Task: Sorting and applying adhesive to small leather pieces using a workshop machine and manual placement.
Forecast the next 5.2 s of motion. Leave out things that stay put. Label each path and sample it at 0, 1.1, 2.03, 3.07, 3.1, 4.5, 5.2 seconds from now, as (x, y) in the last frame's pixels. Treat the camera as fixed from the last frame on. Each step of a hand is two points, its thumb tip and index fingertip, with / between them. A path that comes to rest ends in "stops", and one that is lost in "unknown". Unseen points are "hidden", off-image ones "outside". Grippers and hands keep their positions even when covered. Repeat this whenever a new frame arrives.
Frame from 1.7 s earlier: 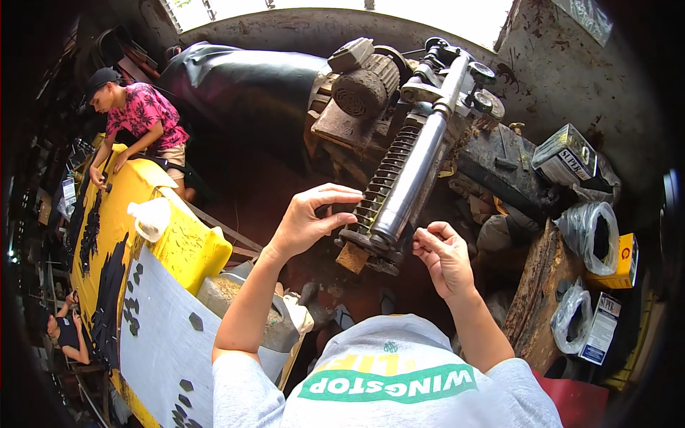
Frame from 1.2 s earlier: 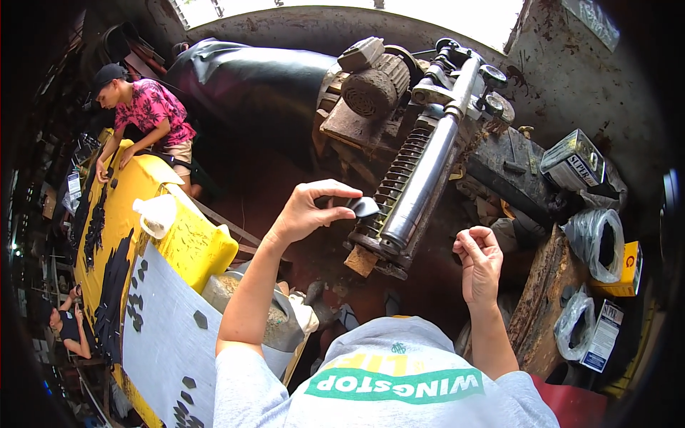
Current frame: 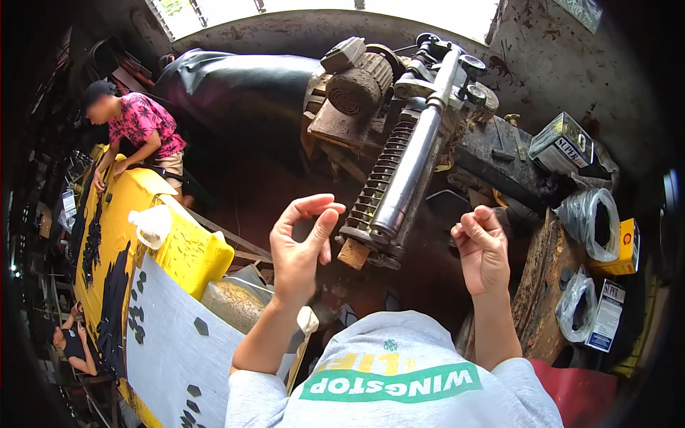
dark pentagonal leather piece: (446, 204) (353, 190) (146, 300) stops
dark pentagonal leather piece: hidden hidden hidden (192, 277) (198, 275) hidden (301, 185)
left hand: (334, 214)/(337, 202) (338, 199)/(342, 184) (146, 303)/(149, 304) (160, 263)/(180, 242) (166, 260)/(187, 238) (354, 219)/(363, 188) (285, 198)/(308, 193)
right hand: (462, 221)/(472, 215) (458, 258)/(461, 253) (462, 266)/(458, 268) (258, 299)/(240, 292) (246, 298)/(227, 289) (441, 217)/(438, 215) (395, 249)/(399, 245)

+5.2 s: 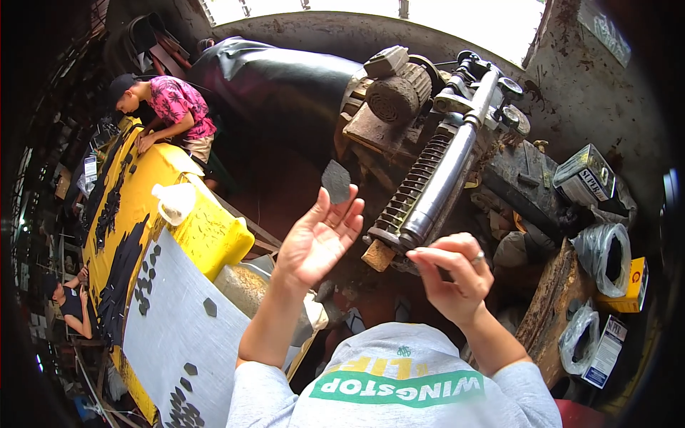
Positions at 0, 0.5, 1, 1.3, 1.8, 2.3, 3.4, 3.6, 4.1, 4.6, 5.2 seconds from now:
dark pentagonal leather piece: (336, 181) (392, 216) (476, 222) (443, 234) (395, 205) (388, 202) (156, 266) stops
left hand: (319, 192)/(342, 190) (369, 229)/(400, 225) (359, 216)/(365, 201) (372, 216)/(374, 196) (381, 218)/(391, 193) (379, 213)/(390, 195) (165, 268)/(168, 269) (165, 269)/(166, 267) (162, 228)/(167, 224) (374, 355)/outside (654, 270)/(595, 393)
right hand: (420, 255)/(426, 250) (409, 251)/(407, 242) (493, 238)/(489, 238) (459, 239)/(456, 246) (480, 246)/(478, 241) (462, 259)/(460, 258) (465, 291)/(465, 289) (465, 296)/(464, 294) (460, 291)/(461, 294) (552, 280)/(556, 277) (606, 245)/(614, 232)

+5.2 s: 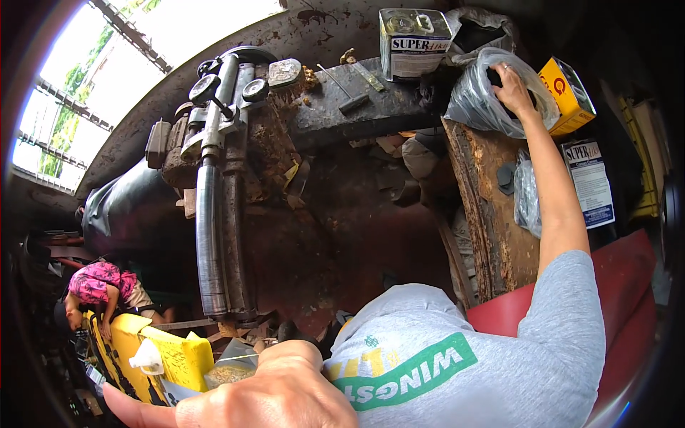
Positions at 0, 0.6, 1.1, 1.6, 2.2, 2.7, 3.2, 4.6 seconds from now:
stack of dark leather pieces: hidden hidden hidden (413, 193) (322, 291) (316, 318) (244, 356) (194, 339)
dark pentagonal leather piece: hidden hidden hidden hidden hidden (318, 307) (258, 277) (170, 306)
left hand: outside (118, 378)/outside (260, 198)/(324, 265) (350, 208)/(378, 179) (297, 277)/(314, 265) (292, 300)/(304, 302) (222, 344)/(233, 343) (169, 320)/(183, 309)
right hand: (495, 84)/(493, 65) (486, 77)/(478, 61) (509, 74)/(508, 64) (427, 186)/(428, 172) (338, 298)/(347, 288) (329, 306)/(335, 300) (268, 272)/(266, 264) (241, 320)/(234, 325)

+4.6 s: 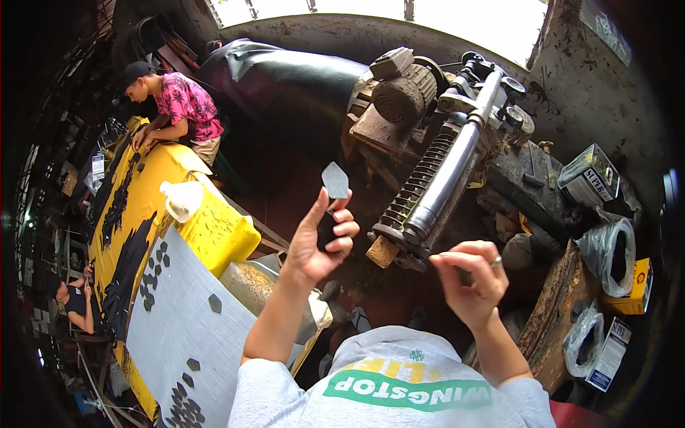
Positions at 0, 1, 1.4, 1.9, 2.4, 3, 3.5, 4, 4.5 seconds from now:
stack of dark leather pieces: (326, 230) (328, 203) (356, 199) (365, 197) (220, 242) (182, 248) (196, 250) (219, 254) (298, 274)
dark pentagonal leather piece: (335, 180) (465, 231) (447, 238) (402, 202) (200, 215) (167, 241) stops
left hand: (320, 190)/(348, 196) (361, 194)/(359, 182) (383, 209)/(387, 190) (385, 215)/(392, 196) (207, 220)/(216, 216) (172, 238)/(175, 241) (173, 239)/(176, 246) (205, 245)/(219, 235) (281, 252)/(308, 244)
right hand: (441, 257)/(448, 256) (485, 237)/(481, 244) (462, 229)/(460, 230) (485, 255)/(484, 257) (456, 278)/(458, 281) (472, 295)/(471, 298) (459, 300)/(459, 305) (364, 299)/(363, 295) (308, 271)/(294, 248)

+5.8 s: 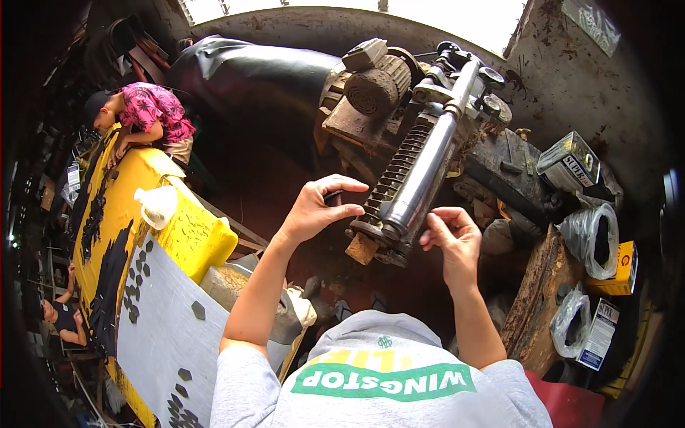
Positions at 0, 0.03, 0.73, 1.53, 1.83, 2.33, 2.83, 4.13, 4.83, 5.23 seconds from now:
stack of dark leather pieces: (333, 198) (333, 197) (303, 209) (357, 263) (355, 252) (320, 204) (336, 196) (171, 284) (173, 293) (175, 298)
dark pentagonal leather piece: (418, 225) (415, 222) (325, 165) (385, 204) (448, 204) (421, 225) (375, 202) (155, 265) (147, 285) (147, 285)
left hand: (361, 208)/(363, 189) (361, 210)/(364, 189) (313, 180)/(329, 177) (365, 223)/(376, 227) (379, 223)/(386, 225) (350, 200)/(349, 192) (365, 211)/(371, 190) (157, 273)/(162, 272) (150, 290)/(152, 290) (161, 292)/(169, 281)
right hand: (432, 218)/(433, 214) (437, 217)/(438, 214) (440, 233)/(448, 232) (393, 237)/(399, 230) (456, 228)/(464, 228) (437, 228)/(437, 237) (466, 229)/(465, 230) (415, 277)/(417, 278) (412, 296)/(414, 297) (305, 301)/(296, 299)

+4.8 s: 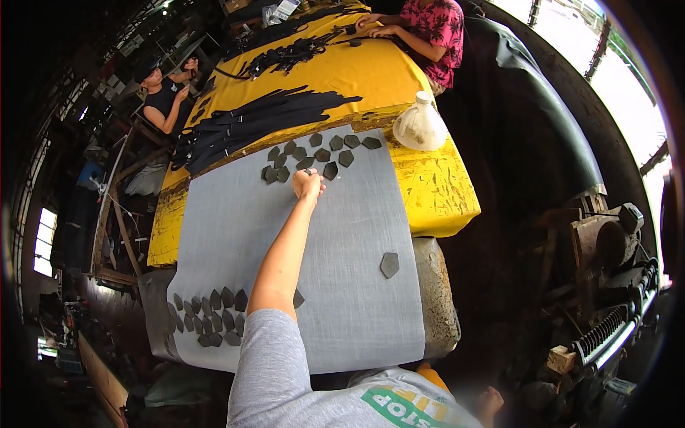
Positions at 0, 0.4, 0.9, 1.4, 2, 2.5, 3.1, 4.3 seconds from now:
stack of dark leather pieces: (377, 219) (380, 229) (514, 331) (558, 332) (589, 318) (588, 317) (576, 364) (602, 328)
dark pentagonal leather piece: hidden hidden (523, 329) (593, 381) (584, 367) (587, 337) (600, 341) (596, 378)
left hand: (317, 171)/(318, 173) (372, 208)/(392, 208) (522, 307)/(537, 303) (574, 308)/(577, 309) (586, 338)/(592, 332) (579, 341)/(585, 332) (598, 334)/(590, 348) (605, 338)/(604, 330)
right hand: (491, 387)/(489, 388) (479, 345)/(479, 339) (511, 354)/(525, 341) (588, 396)/(599, 391) (589, 368)/(592, 369) (584, 387)/(584, 392) (580, 379)/(591, 381) (592, 394)/(590, 393)

